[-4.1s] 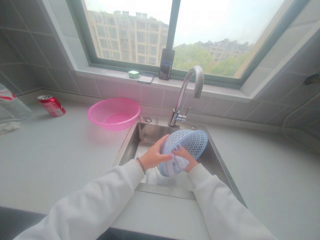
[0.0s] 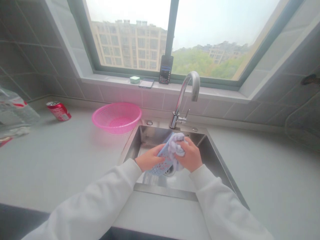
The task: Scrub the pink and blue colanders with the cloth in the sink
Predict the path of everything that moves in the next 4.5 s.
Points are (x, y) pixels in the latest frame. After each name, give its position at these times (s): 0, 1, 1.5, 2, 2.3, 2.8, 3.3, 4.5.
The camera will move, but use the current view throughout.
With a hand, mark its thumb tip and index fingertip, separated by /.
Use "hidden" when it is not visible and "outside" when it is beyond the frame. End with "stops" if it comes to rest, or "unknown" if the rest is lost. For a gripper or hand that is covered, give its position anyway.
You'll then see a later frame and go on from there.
blue plastic colander: (163, 159) (168, 164) (166, 164) (165, 167) (171, 162) (170, 163) (165, 167) (170, 163)
pale lavender cloth: (175, 147) (186, 145) (181, 149) (177, 156) (192, 144) (188, 146) (180, 152) (192, 144)
left hand: (169, 162)/(173, 148) (172, 165)/(178, 153) (173, 164)/(178, 153) (173, 165)/(179, 152) (173, 167)/(179, 152) (173, 166)/(179, 152) (170, 167)/(177, 155) (168, 167)/(177, 152)
right hand: (175, 151)/(173, 145) (183, 147)/(180, 143) (179, 151)/(176, 148) (176, 157)/(173, 154) (185, 147)/(183, 143) (183, 149)/(180, 145) (179, 154)/(176, 151) (189, 145)/(187, 142)

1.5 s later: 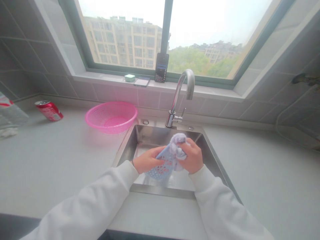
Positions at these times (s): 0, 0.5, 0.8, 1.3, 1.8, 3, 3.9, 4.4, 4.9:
blue plastic colander: (163, 163) (161, 166) (168, 161) (166, 162) (162, 166) (167, 162) (167, 144) (160, 136) (154, 131)
pale lavender cloth: (178, 147) (173, 155) (188, 142) (184, 145) (177, 151) (189, 142) (195, 147) (190, 148) (182, 153)
left hand: (169, 163)/(175, 151) (170, 164)/(175, 151) (170, 166)/(176, 151) (169, 165)/(176, 151) (167, 166)/(174, 154) (165, 166)/(174, 151) (149, 148)/(156, 134) (139, 135)/(144, 125) (131, 127)/(142, 124)
right hand: (175, 150)/(173, 146) (172, 156)/(170, 153) (182, 145)/(180, 141) (180, 147)/(177, 143) (175, 153)/(172, 150) (185, 144)/(183, 140) (186, 137)/(185, 142) (187, 137)/(178, 137) (181, 143)/(179, 145)

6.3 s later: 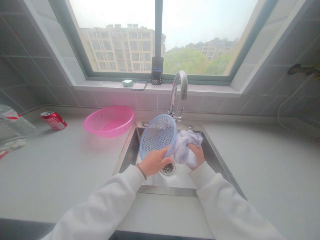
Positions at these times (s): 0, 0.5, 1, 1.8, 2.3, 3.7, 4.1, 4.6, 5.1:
blue plastic colander: (158, 138) (161, 141) (165, 149) (162, 147) (163, 144) (162, 138) (163, 143) (163, 148) (157, 135)
pale lavender cloth: (186, 147) (162, 172) (187, 141) (179, 150) (184, 146) (176, 155) (181, 149) (190, 145) (186, 147)
left hand: (174, 158)/(176, 146) (161, 140)/(166, 140) (166, 151)/(168, 147) (162, 148)/(163, 142) (164, 152)/(164, 146) (167, 157)/(167, 148) (165, 160)/(167, 151) (157, 165)/(162, 157) (149, 150)/(152, 141)
right hand: (179, 145)/(180, 143) (161, 171)/(160, 171) (186, 144)/(185, 138) (180, 149)/(180, 146) (183, 145)/(183, 141) (177, 153)/(176, 150) (180, 149)/(180, 146) (186, 139)/(187, 135) (184, 140)/(185, 137)

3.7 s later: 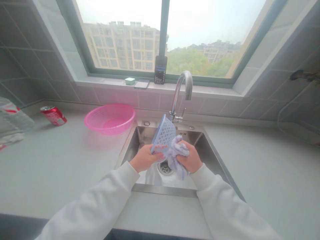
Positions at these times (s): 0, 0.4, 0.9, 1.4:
blue plastic colander: (163, 138) (165, 143) (165, 148) (160, 135)
pale lavender cloth: (177, 156) (183, 150) (191, 146) (187, 148)
left hand: (168, 157)/(168, 148) (166, 160)/(168, 151) (158, 165)/(163, 157) (151, 150)/(153, 141)
right hand: (178, 154)/(178, 151) (181, 150)/(181, 146) (187, 140)/(188, 136) (185, 141)/(186, 138)

